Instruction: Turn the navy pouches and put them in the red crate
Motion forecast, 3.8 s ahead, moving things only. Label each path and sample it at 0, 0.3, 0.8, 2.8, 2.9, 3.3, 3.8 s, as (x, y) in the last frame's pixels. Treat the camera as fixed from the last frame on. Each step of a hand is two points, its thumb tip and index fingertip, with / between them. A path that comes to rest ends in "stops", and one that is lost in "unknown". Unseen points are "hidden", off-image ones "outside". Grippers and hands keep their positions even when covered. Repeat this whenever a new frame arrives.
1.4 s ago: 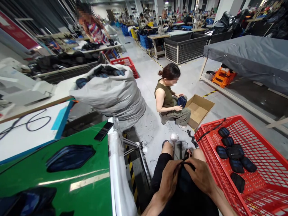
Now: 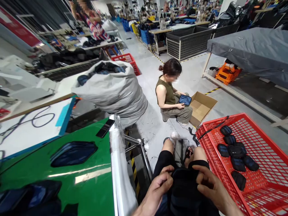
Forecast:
navy fabric pouch: (184, 187) (186, 189) (188, 186) hidden hidden (234, 146) (234, 146)
navy fabric pouch: (74, 154) (74, 154) (74, 154) (76, 157) (80, 157) (145, 170) (178, 163)
left hand: (172, 179)/(169, 189) (174, 178)/(174, 184) (187, 185)/(177, 181) (68, 161)/(67, 155) (67, 166)/(73, 158) (141, 176)/(146, 173) (183, 166)/(184, 166)
right hand: (198, 183)/(193, 167) (197, 176)/(192, 176) (194, 179)/(195, 176) unknown

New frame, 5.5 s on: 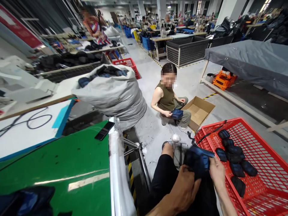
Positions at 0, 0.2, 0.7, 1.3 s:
navy fabric pouch: (198, 161) (196, 164) (176, 148) (178, 137)
left hand: (199, 181)/(198, 183) (204, 191)/(199, 190) (165, 149)/(164, 142) (168, 125)/(170, 134)
right hand: (209, 155)/(205, 157) (205, 157)/(206, 154) (180, 149)/(180, 145) (182, 124)/(184, 131)

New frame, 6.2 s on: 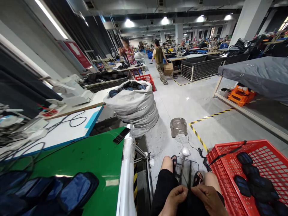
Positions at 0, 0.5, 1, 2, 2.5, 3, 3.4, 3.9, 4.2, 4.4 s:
navy fabric pouch: (191, 204) (186, 200) (188, 201) (197, 208) hidden hidden hidden hidden hidden hidden
navy fabric pouch: (78, 191) (78, 191) (78, 191) (78, 191) (78, 191) (96, 181) (155, 177) (189, 184) (201, 181) (205, 171)
left hand: (187, 190)/(187, 200) (177, 182)/(176, 185) (181, 177)/(178, 179) (190, 196)/(189, 190) (138, 182)/(140, 174) (100, 182)/(100, 187) (158, 181)/(156, 194) (181, 197)/(185, 199) (202, 215)/(206, 212) (192, 186)/(196, 180)
right hand: (191, 188)/(197, 201) (198, 188)/(197, 185) (197, 190)/(194, 192) (197, 186)/(197, 191) unknown

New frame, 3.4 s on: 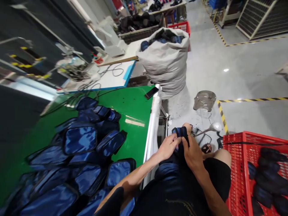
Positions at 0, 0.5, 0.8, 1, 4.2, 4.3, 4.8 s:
navy fabric pouch: (180, 134) (209, 151) (223, 155) (244, 153) (214, 125) (209, 125) (211, 131)
left hand: (181, 138)/(177, 145) (197, 156)/(198, 158) (214, 175)/(217, 174) (216, 156)/(221, 153) (207, 123)/(204, 128) unknown
right hand: (184, 137)/(183, 139) (220, 152)/(213, 154) (231, 155)/(237, 154) (255, 158)/(250, 157) unknown

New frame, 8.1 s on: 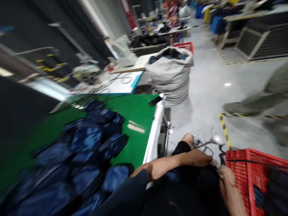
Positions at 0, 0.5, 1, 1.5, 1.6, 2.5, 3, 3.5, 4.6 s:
navy fabric pouch: (113, 146) (113, 146) (136, 135) (187, 146) (188, 147) (200, 160) (202, 161) (202, 160) (220, 161)
left hand: (208, 166)/(211, 165) (150, 142)/(152, 137) (127, 134)/(128, 135) (180, 134)/(178, 137) (181, 134)/(179, 138) unknown

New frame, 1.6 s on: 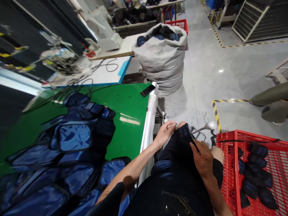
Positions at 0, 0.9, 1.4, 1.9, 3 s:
navy fabric pouch: (184, 136) (198, 147) (202, 147) (204, 147) (222, 146)
right hand: (192, 145)/(190, 140) (206, 149)/(202, 155) (206, 148)/(201, 154) (209, 151)/(205, 160) (222, 155)/(221, 148)

